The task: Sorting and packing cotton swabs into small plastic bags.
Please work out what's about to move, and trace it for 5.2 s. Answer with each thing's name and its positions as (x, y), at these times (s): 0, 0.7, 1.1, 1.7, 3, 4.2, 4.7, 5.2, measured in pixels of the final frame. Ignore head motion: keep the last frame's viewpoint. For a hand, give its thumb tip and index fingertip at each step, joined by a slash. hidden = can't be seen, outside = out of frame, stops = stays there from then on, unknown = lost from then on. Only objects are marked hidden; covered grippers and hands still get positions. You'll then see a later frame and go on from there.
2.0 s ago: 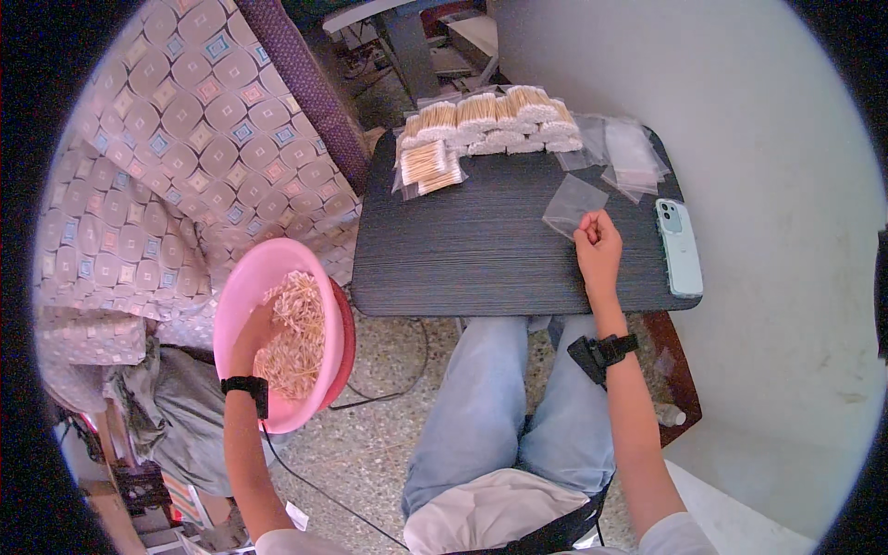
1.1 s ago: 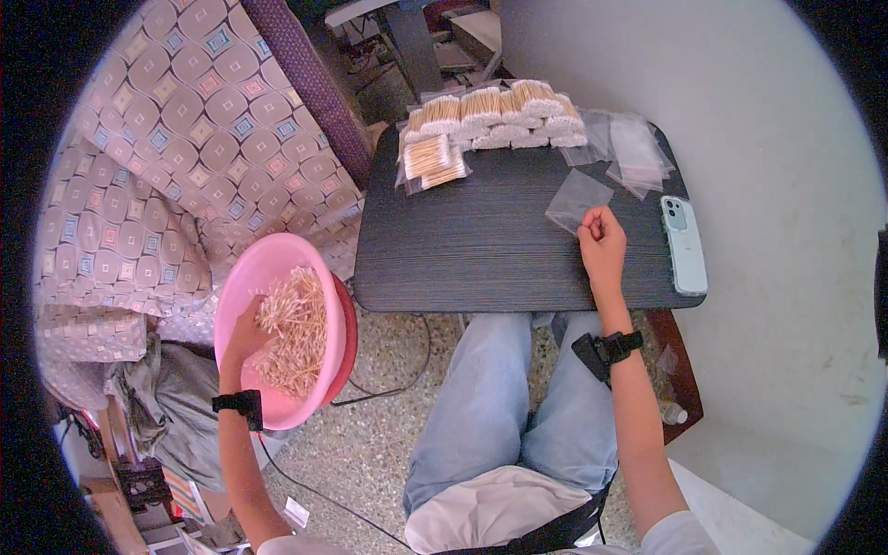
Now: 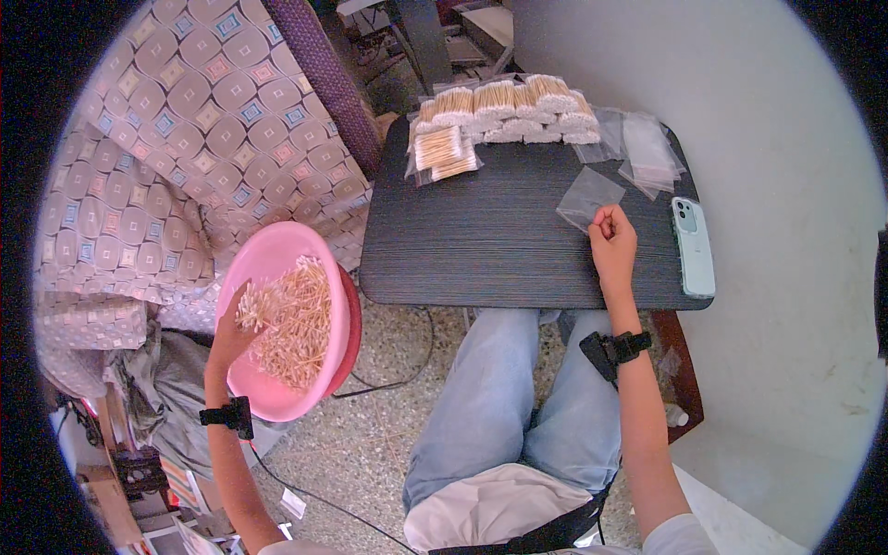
handful of loose cotton swabs: (257, 305) (248, 301) (238, 297) (362, 199) (506, 191) (493, 186) stops
small clear plastic bag: (590, 198) (585, 197) (585, 198) (578, 197) (596, 196) (606, 192) stops
left hand: (263, 323)/(249, 283) (253, 316)/(243, 290) (242, 314)/(232, 287) (342, 233)/(341, 188) (494, 220)/(482, 174) (495, 226)/(498, 197) (496, 232)/(504, 200) (474, 217)/(484, 192)
right hand: (590, 223)/(596, 223) (586, 225)/(591, 223) (587, 227)/(590, 224) (579, 223)/(584, 221) (586, 222)/(593, 219) (518, 230)/(513, 195) (511, 235)/(511, 194) (524, 217)/(527, 198)

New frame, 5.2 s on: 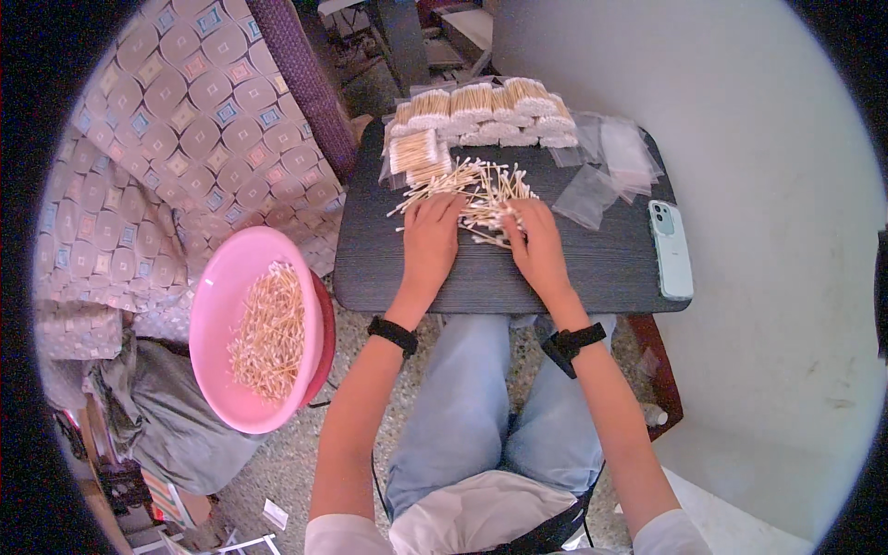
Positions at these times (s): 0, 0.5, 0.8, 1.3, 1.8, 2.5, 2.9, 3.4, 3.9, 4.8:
small bunch of cotton swabs: hidden hidden hidden hidden hidden hidden hidden (502, 251) (503, 247) (481, 246)
left hand: (452, 221)/(463, 196) (500, 258)/(498, 214) (497, 263)/(488, 214) (518, 260)/(512, 205) (511, 248)/(505, 215) (492, 246)/(499, 209) (482, 246)/(497, 209) (510, 256)/(512, 225) (525, 263)/(505, 203) (487, 289)/(459, 223)
right hand: (503, 221)/(506, 202) (512, 220)/(521, 207) (517, 214)/(530, 202) (518, 209)/(520, 201) (532, 203)/(527, 196) (517, 213)/(512, 206) (521, 210)/(517, 200) (526, 206)/(522, 197) (511, 211)/(506, 210) (480, 239)/(484, 217)

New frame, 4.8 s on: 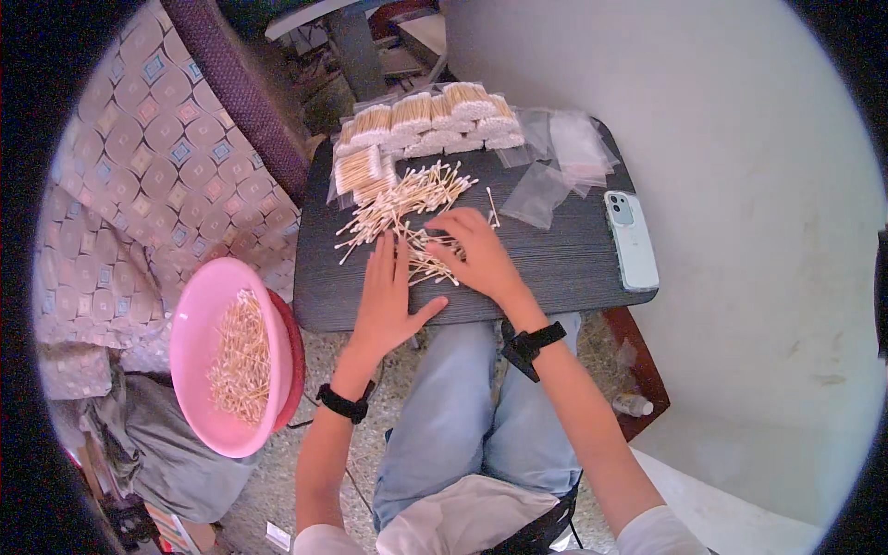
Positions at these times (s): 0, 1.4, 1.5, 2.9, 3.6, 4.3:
left hand: (443, 298)/(408, 236) (435, 282)/(416, 239) (442, 288)/(419, 240) (433, 253)/(431, 237) (453, 256)/(427, 219) (458, 272)/(453, 238)
right hand: (429, 250)/(432, 227) (439, 260)/(431, 249) (439, 259)/(431, 247) (449, 222)/(462, 198) (456, 221)/(459, 199) (463, 224)/(453, 216)

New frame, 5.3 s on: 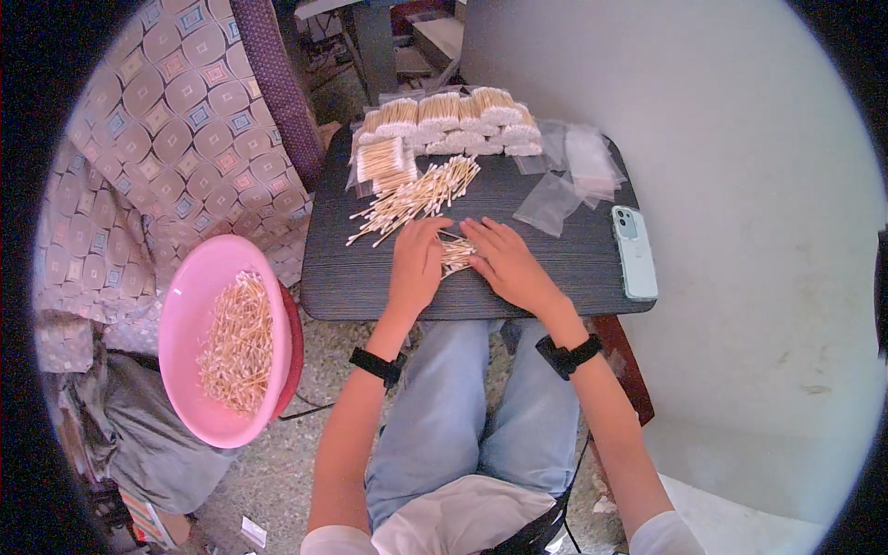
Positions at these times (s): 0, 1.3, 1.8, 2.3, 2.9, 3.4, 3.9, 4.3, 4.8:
left hand: (448, 244)/(448, 225) (463, 240)/(461, 220) (465, 239)/(463, 225) (462, 238)/(463, 229) (448, 233)/(454, 225) (457, 251)/(464, 228) (447, 245)/(453, 222) (447, 240)/(456, 219) (450, 233)/(458, 224)
right hand: (472, 257)/(463, 225) (475, 241)/(472, 224) (480, 239)/(476, 223) (480, 242)/(476, 235) (487, 234)/(481, 223) (476, 241)/(472, 222) (490, 236)/(483, 216) (492, 239)/(478, 223) (491, 233)/(486, 223)

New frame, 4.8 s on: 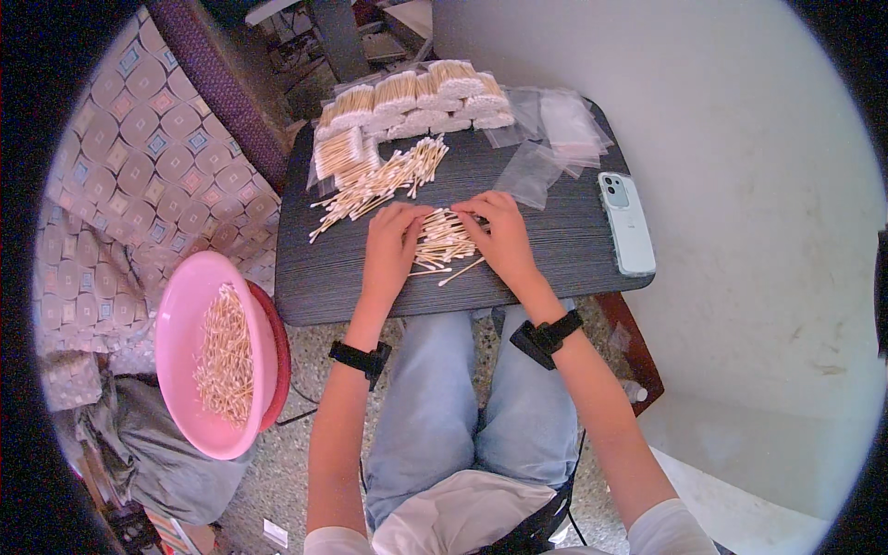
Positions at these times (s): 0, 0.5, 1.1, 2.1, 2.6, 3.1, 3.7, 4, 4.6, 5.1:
left hand: (421, 220)/(428, 210) (427, 233)/(428, 216) (436, 232)/(436, 208) (425, 227)/(432, 215) (424, 227)/(430, 219) (434, 224)/(437, 212) (424, 217)/(427, 204) (434, 224)/(436, 211) (428, 224)/(433, 208) (421, 225)/(434, 205)

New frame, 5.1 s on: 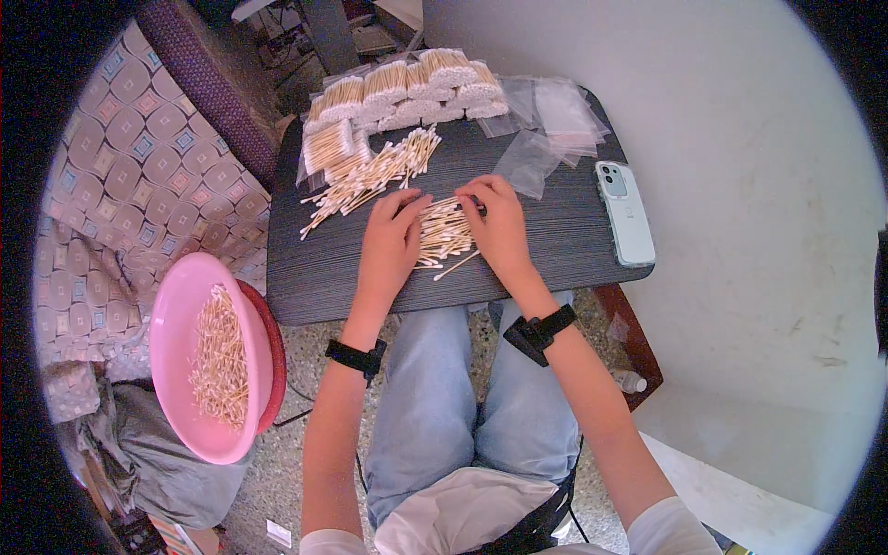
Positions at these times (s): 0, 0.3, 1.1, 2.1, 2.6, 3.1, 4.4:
right hand: (466, 200)/(462, 191) (461, 206)/(452, 194) (464, 201)/(458, 188) (468, 195)/(462, 180) (451, 208)/(441, 183) (452, 215)/(436, 189) (458, 215)/(446, 204)

